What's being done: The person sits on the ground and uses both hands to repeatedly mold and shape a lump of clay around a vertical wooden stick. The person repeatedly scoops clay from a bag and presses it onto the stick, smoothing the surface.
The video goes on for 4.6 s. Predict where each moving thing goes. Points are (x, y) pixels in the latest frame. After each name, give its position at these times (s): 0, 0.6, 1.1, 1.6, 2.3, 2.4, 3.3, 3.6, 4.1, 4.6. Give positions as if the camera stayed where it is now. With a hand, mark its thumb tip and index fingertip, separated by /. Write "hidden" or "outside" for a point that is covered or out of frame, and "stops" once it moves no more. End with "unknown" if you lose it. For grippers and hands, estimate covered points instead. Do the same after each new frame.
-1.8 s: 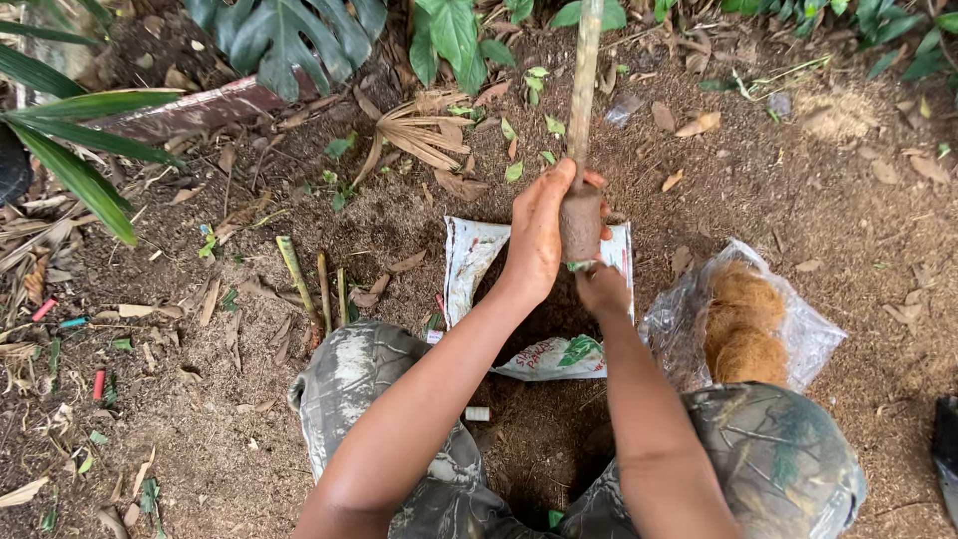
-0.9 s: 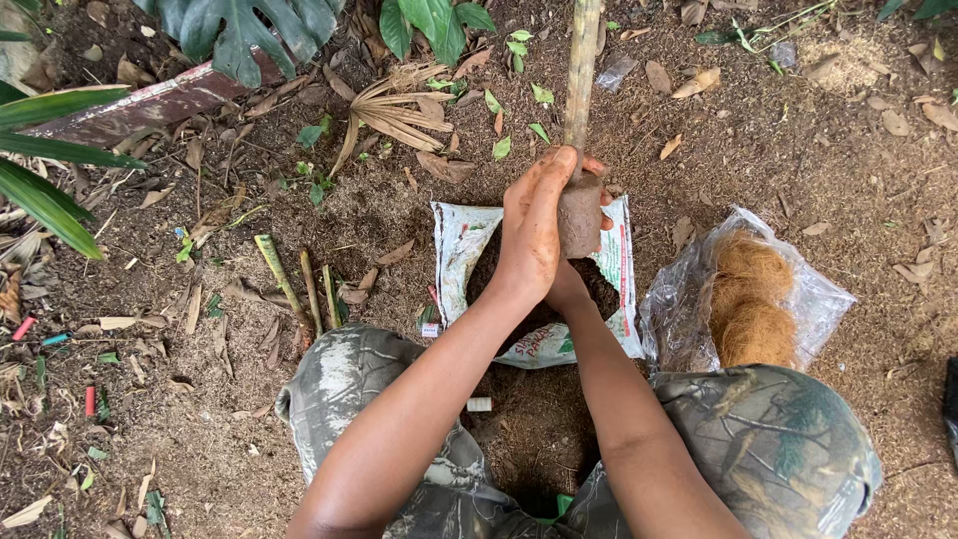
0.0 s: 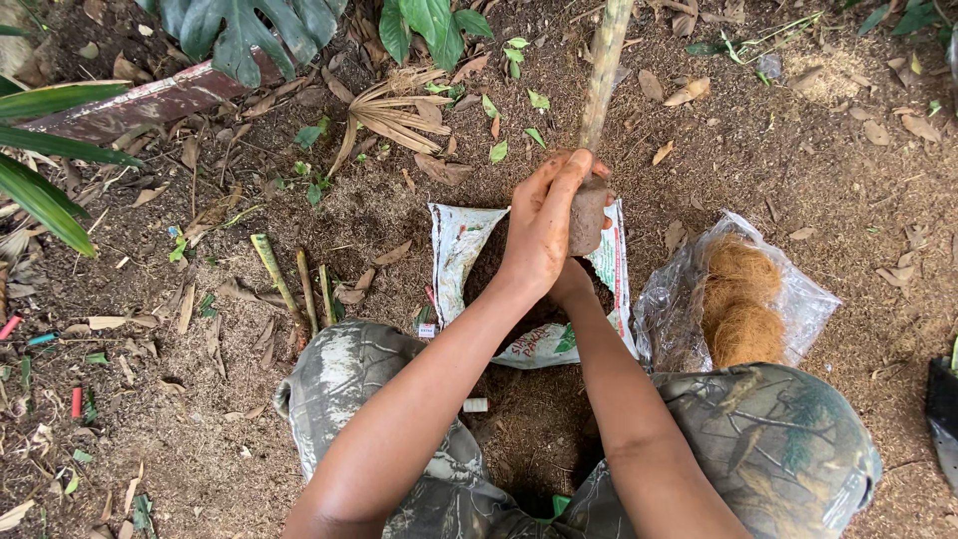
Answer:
right hand: (537, 267)/(540, 254) (531, 269)/(548, 251) (541, 256)/(539, 260) (532, 232)/(542, 216) (530, 236)/(530, 216) (527, 230)/(526, 211) (525, 215)/(520, 199) (526, 212)/(520, 198) (541, 270)/(546, 256) (553, 288)/(561, 254)

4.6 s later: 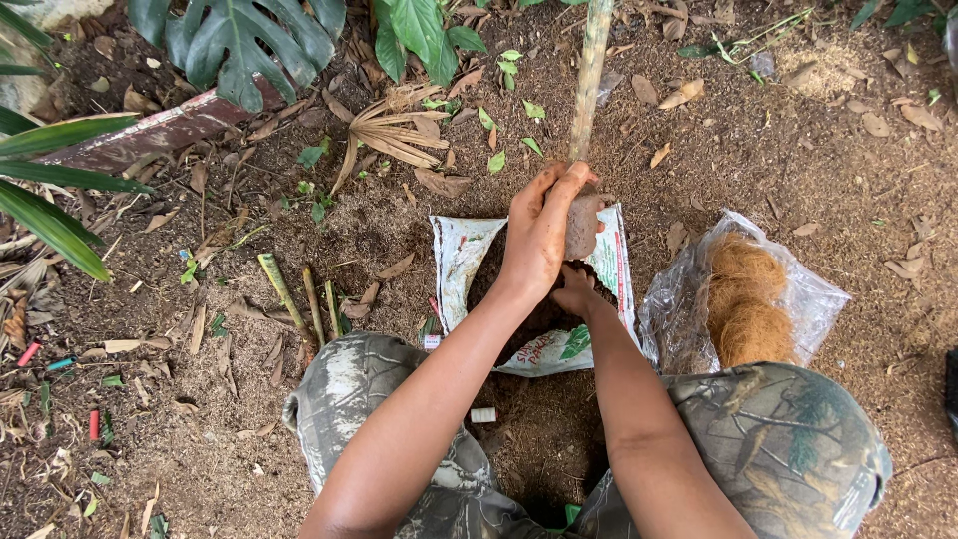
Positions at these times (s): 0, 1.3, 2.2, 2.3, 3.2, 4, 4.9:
wooden stick with clay lump: (579, 141) (570, 157) (579, 156) (579, 158) (577, 151) (546, 133) (543, 122)
small piece of clay: hidden hidden hidden hidden hidden (585, 198) (632, 174)
left hand: (577, 171)/(593, 184) (567, 189)/(583, 201) (577, 187)/(588, 201) (577, 187)/(590, 201) (575, 182)/(589, 196) (546, 164)/(562, 178) (571, 175)/(569, 163)
right hand: (551, 295)/(558, 261) (556, 299)/(560, 281) (559, 288)/(565, 283) (561, 290)/(567, 282) (551, 280)/(546, 272) (585, 209)/(578, 204) (629, 179)/(623, 174)

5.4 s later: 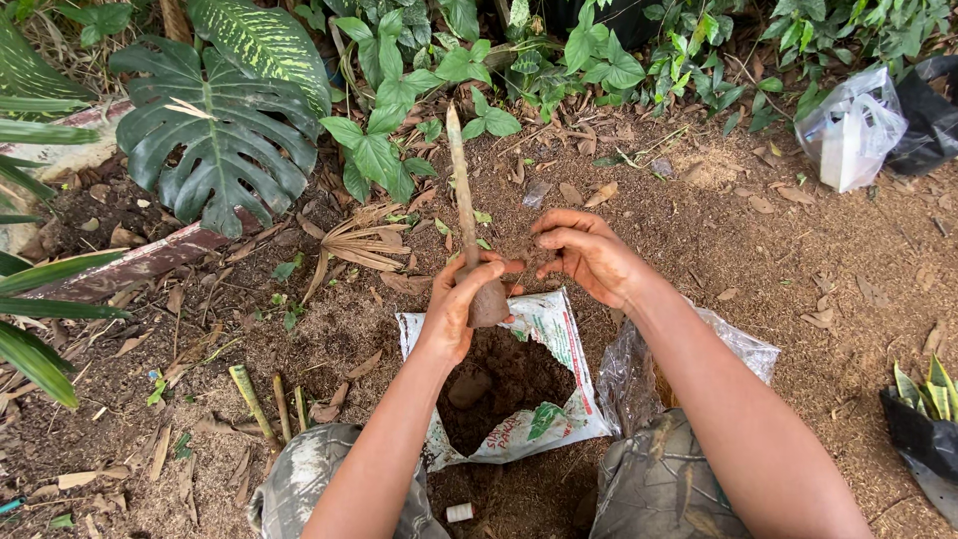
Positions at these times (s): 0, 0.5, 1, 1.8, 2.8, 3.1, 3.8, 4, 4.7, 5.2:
wooden stick with clay lump: (467, 225) (485, 236) (481, 239) (471, 233) (465, 209) (453, 218) (464, 212) (462, 211) (458, 212) (471, 217)
small piece of clay: (545, 243) (539, 241) (576, 210) (569, 214) (552, 221) (523, 242) (483, 259) (484, 259) hidden hidden
left hand: (498, 265)/(497, 262) (519, 287)/(517, 273) (516, 285)/(511, 275) (509, 274)/(500, 246) (487, 259)/(476, 230) (473, 256)/(483, 239) (461, 248)/(474, 239) (463, 242)/(472, 239) (490, 262)/(479, 243) (492, 267)/(490, 247)
right hand: (542, 235)/(537, 234) (533, 234)/(529, 232) (576, 193)/(572, 196) (562, 204)/(560, 206) (558, 216)/(549, 204) (543, 240)/(532, 218) (500, 303)/(489, 285) (501, 304)/(488, 284) (503, 290)/(505, 284) (496, 285)/(508, 229)

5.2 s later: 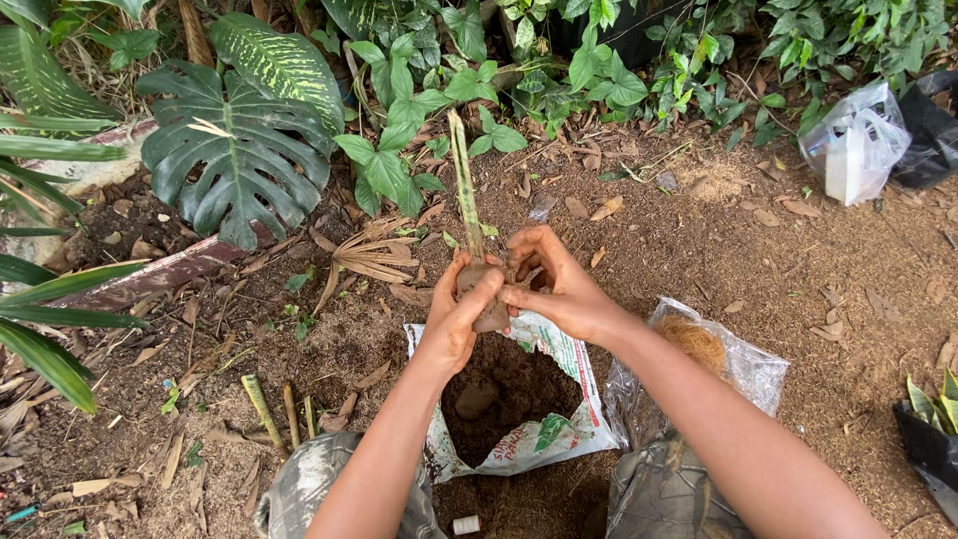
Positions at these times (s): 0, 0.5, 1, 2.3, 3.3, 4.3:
wooden stick with clay lump: (473, 231) (468, 225) (480, 232) (468, 241) (500, 249) (491, 247)
left hand: (493, 279)/(492, 260) (470, 256)/(470, 246) (501, 303)/(491, 270) (498, 280)/(499, 266) (515, 287)/(501, 282) (494, 274)/(503, 287)
right hand: (498, 296)/(509, 242) (480, 340)/(483, 237) (492, 351)/(475, 275) (509, 278)/(521, 229) (540, 255)/(483, 259) (530, 242)/(498, 240)

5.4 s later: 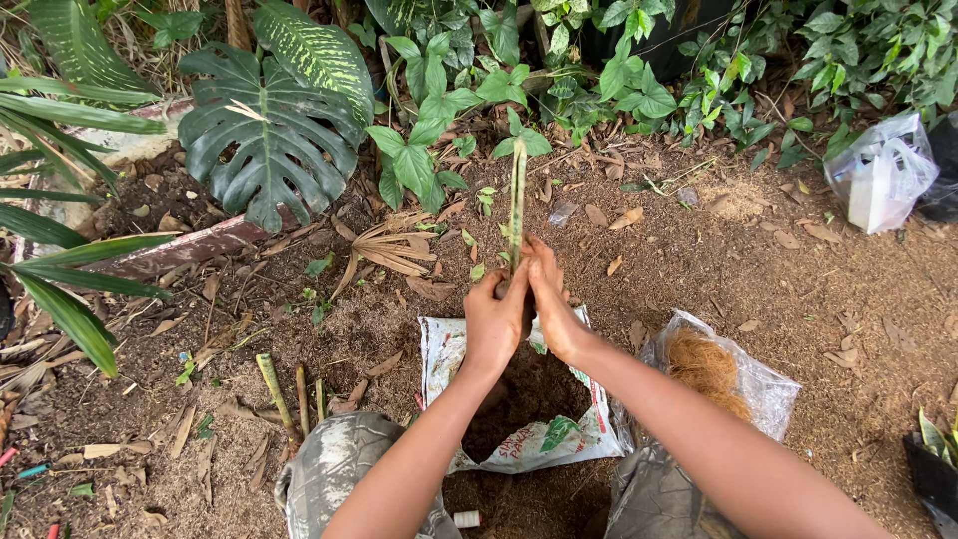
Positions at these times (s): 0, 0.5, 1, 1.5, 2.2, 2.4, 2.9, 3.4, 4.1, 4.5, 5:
wooden stick with clay lump: (515, 244) (549, 248) (549, 245) (530, 236) (546, 243) (545, 244) (528, 225) (506, 219) (521, 236) (499, 241) (526, 247)
left hand: (526, 265)/(528, 292) (545, 277)/(547, 285) (503, 255)/(492, 236) (514, 246)/(532, 281) (504, 255)/(488, 235) (509, 254)/(497, 239) (516, 253)/(518, 266) (500, 242)/(519, 270) (496, 254)/(504, 247) (515, 261)/(522, 281) (542, 277)/(522, 256)
right hand: (542, 255)/(524, 235) (574, 250)/(524, 238) (576, 253)/(529, 263) (550, 257)/(525, 251) (559, 254)/(516, 268) (557, 247)/(522, 272) (545, 249)/(523, 242) (541, 236)/(520, 220) (541, 247)/(513, 284) (515, 263)/(520, 247) (560, 274)/(518, 280)

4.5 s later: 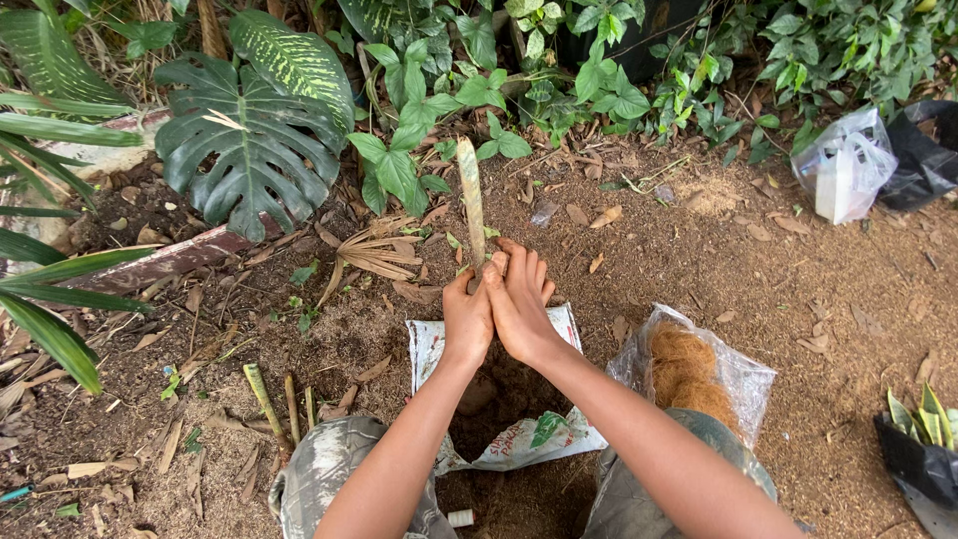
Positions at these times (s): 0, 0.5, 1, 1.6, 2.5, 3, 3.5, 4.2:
wooden stick with clay lump: (477, 243) (504, 248) (516, 247) (505, 248) (520, 245) (516, 254) (525, 256) (499, 249)
left hand: (494, 262)/(502, 281) (520, 277)/(501, 256) (522, 272)/(514, 255) (516, 272)/(526, 286) (518, 273)/(517, 266) (526, 278)/(530, 275) (491, 271)/(484, 258) (498, 269)/(524, 278)
right hand: (493, 264)/(499, 248) (538, 273)/(498, 280) (548, 263)/(508, 277) (563, 244)/(534, 242) (552, 259)/(516, 258) (548, 253)/(505, 260) (542, 259)/(511, 296) (540, 255)/(495, 254)

